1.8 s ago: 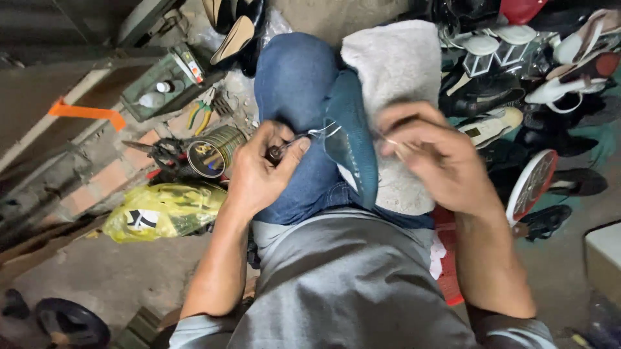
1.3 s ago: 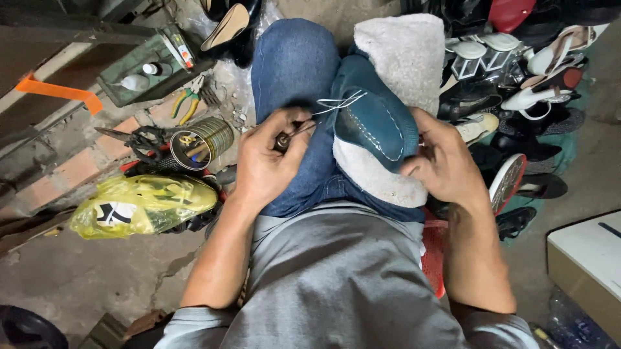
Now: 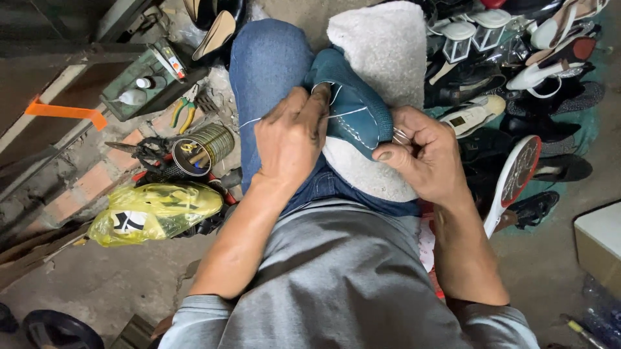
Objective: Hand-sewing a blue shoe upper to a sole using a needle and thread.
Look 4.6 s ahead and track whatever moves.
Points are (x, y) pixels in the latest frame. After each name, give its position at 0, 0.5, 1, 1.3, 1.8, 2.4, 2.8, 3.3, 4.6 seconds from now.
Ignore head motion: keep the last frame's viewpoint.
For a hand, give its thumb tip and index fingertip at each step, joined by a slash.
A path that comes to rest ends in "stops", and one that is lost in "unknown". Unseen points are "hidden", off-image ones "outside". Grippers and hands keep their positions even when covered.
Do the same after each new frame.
blue sandal: (351, 103) (346, 112) (349, 113) (361, 111) (379, 101) (379, 102) (377, 104) (375, 106) (297, 195)
sewing awl: (276, 156) (227, 168) (326, 123) (329, 118) (335, 109) (371, 105) (371, 107) (356, 108) hidden
white thread: (340, 112) (308, 120) (391, 115) (374, 156) (362, 107) (377, 107) (377, 107) (377, 107) (330, 159)
left hand: (322, 98)/(329, 93) (245, 174)/(249, 175) (309, 142)/(319, 130) (352, 144)/(363, 124) (320, 134)/(329, 115) (346, 141)/(360, 111) (346, 142)/(361, 111) (331, 140)/(353, 110) (276, 189)/(273, 189)
right hand: (370, 153)/(384, 148) (554, 62)/(537, 76) (372, 182)/(382, 99) (394, 167)/(407, 162) (412, 114)/(408, 142) (427, 124)/(416, 125) (421, 132)/(412, 130) (403, 138)/(403, 124) (410, 151)/(426, 120)

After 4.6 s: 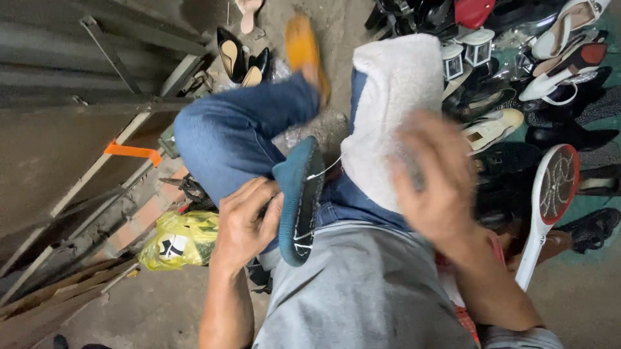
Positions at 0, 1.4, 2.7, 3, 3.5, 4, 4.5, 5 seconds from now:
blue sandal: (301, 199) (308, 129) (298, 102) stops
sewing awl: hidden hidden (260, 143) (273, 131) (291, 140) (291, 147) (288, 156) (261, 150)
white thread: (326, 169) (327, 127) (283, 113) (294, 111) (296, 116) (298, 120) (308, 116) (296, 114)
left hand: (285, 195)/(282, 195) (300, 130)/(299, 143) (271, 136)/(272, 149) (289, 123)/(281, 132) (294, 133)/(293, 150) (291, 142)/(287, 146) (308, 150)/(309, 143) (278, 138)/(264, 114)
right hand: (391, 158)/(397, 132) (338, 131)/(326, 117) (367, 102)/(356, 113) (374, 84)/(363, 98) (356, 150)/(351, 99) (342, 148)/(353, 100) (383, 116)/(400, 135) (413, 103)/(420, 96)

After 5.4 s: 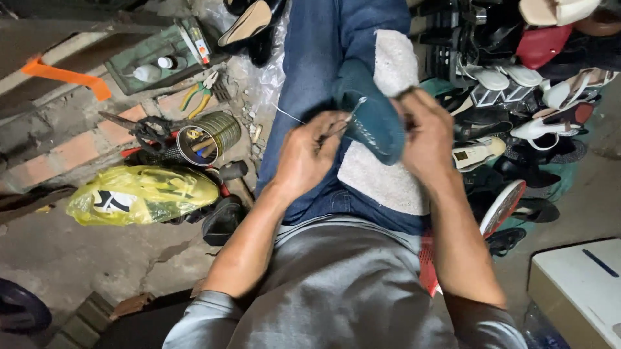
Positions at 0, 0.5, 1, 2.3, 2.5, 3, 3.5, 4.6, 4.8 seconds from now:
blue sandal: (369, 110) (372, 113) (378, 104) (397, 119) (396, 120) (374, 134) (365, 136) (358, 132) (354, 130)
sewing awl: (328, 136) (349, 149) (357, 139) (387, 120) (387, 121) (318, 149) (337, 137) hidden hidden
white thread: (353, 111) (313, 130) (316, 125) (393, 115) (393, 115) (393, 115) (393, 115) (377, 125) (383, 121)
left hand: (345, 132)/(353, 119) (362, 142)/(371, 124) (369, 132)/(378, 113) (368, 143)/(383, 129) (366, 143)/(382, 130) (334, 147)/(361, 136) (337, 147)/(353, 135) (350, 128)/(336, 141) (352, 130)/(332, 143)
right hand: (387, 106)/(387, 113) (476, 142)/(429, 116) (402, 137)/(399, 143) (427, 126)/(417, 159) (426, 129)/(416, 162) (377, 162)/(387, 142) (350, 189)/(380, 136) (385, 139)/(382, 109) (393, 132)/(398, 97)

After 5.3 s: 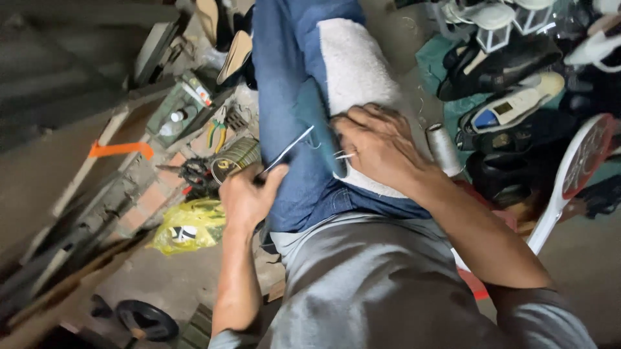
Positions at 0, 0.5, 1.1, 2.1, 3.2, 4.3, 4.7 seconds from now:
blue sandal: (320, 126) (321, 120) (331, 111) (326, 115) (334, 111) (362, 107) (359, 106)
sewing awl: (267, 172) (282, 154) (308, 142) (301, 152) (331, 149) (360, 114) (359, 113)
white thread: (299, 141) (307, 128) (317, 120) (306, 121) (341, 138) (360, 112) (360, 112)
left hand: (284, 168)/(264, 186) (299, 143)/(293, 130) (313, 137)/(306, 155) (309, 145)/(301, 116) (337, 139)/(343, 120) (350, 144)/(359, 126) (347, 144)/(359, 126)
right hand: (340, 129)/(331, 125) (385, 143)/(367, 121) (356, 147)/(387, 142) (373, 105)/(375, 82) (363, 154)/(381, 151) (398, 114)/(405, 137) (396, 115)/(402, 133)

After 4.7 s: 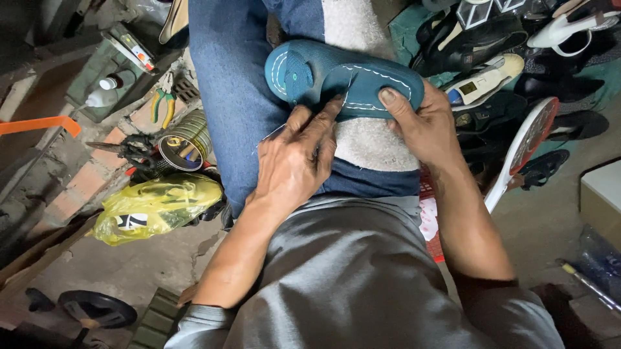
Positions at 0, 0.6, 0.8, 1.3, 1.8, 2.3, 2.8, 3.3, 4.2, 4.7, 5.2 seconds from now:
blue sandal: (343, 80) (309, 102) (309, 105) (300, 110) (304, 110) (305, 117) (299, 106) (310, 95) stops
sewing awl: (346, 90) (252, 143) (271, 137) (256, 140) (244, 141) (233, 143) (251, 153) (271, 133) (267, 167) (265, 153) (289, 143)
white thread: (347, 89) (300, 121) (341, 117) (300, 124) (351, 136) (282, 128) (282, 132) (280, 117) (291, 125) (278, 124) (286, 141)
left hand: (331, 127)/(346, 105) (275, 135)/(302, 113) (291, 127)/(314, 114) (278, 128)/(280, 115) (288, 121)/(293, 119) (264, 139)/(234, 153) (274, 142)/(262, 166) (291, 117)/(283, 132) (297, 163)/(299, 157) (282, 140)/(272, 108) (305, 134)/(315, 118)
right hand: (385, 93)/(389, 113) (329, 135)/(338, 111) (330, 138)/(333, 114) (368, 85)/(380, 57) (355, 121)/(344, 116) (341, 114)/(328, 93) (371, 132)/(355, 138) (331, 155)/(335, 82) (380, 103)/(376, 88) (380, 81)/(386, 58) (375, 119)/(359, 83)

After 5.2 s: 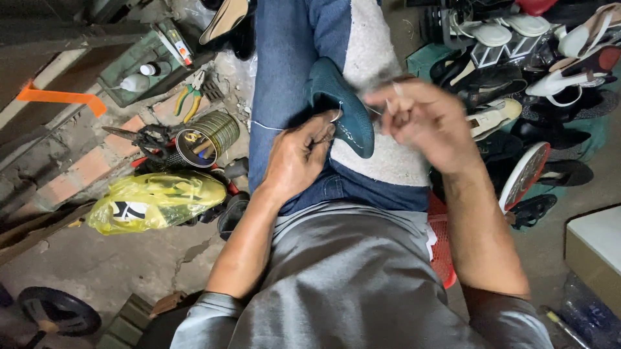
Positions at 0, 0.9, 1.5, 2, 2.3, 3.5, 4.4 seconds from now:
blue sandal: (342, 105) (382, 82) (456, 70) (461, 68) (434, 88) (364, 100) (360, 106)
sewing awl: (314, 142) (304, 144) (365, 116) (271, 117) (355, 140) (371, 110) (350, 111)
white thread: (338, 116) (379, 116) (480, 111) (497, 121) stops
white towel: (380, 92) (380, 92) (410, 138) (367, 113) (375, 88) stops
left hand: (330, 135)/(341, 122) (324, 124)/(334, 113) (392, 115)/(371, 117) (288, 111)/(266, 81) (353, 138)/(355, 112) (354, 143)/(368, 122) (326, 133)/(347, 120)
right hand: (397, 126)/(386, 95) (433, 108)/(417, 124) (516, 134)/(488, 141) (511, 122)/(487, 140) (481, 116)/(456, 146) (410, 118)/(401, 125) (379, 132)/(384, 116)

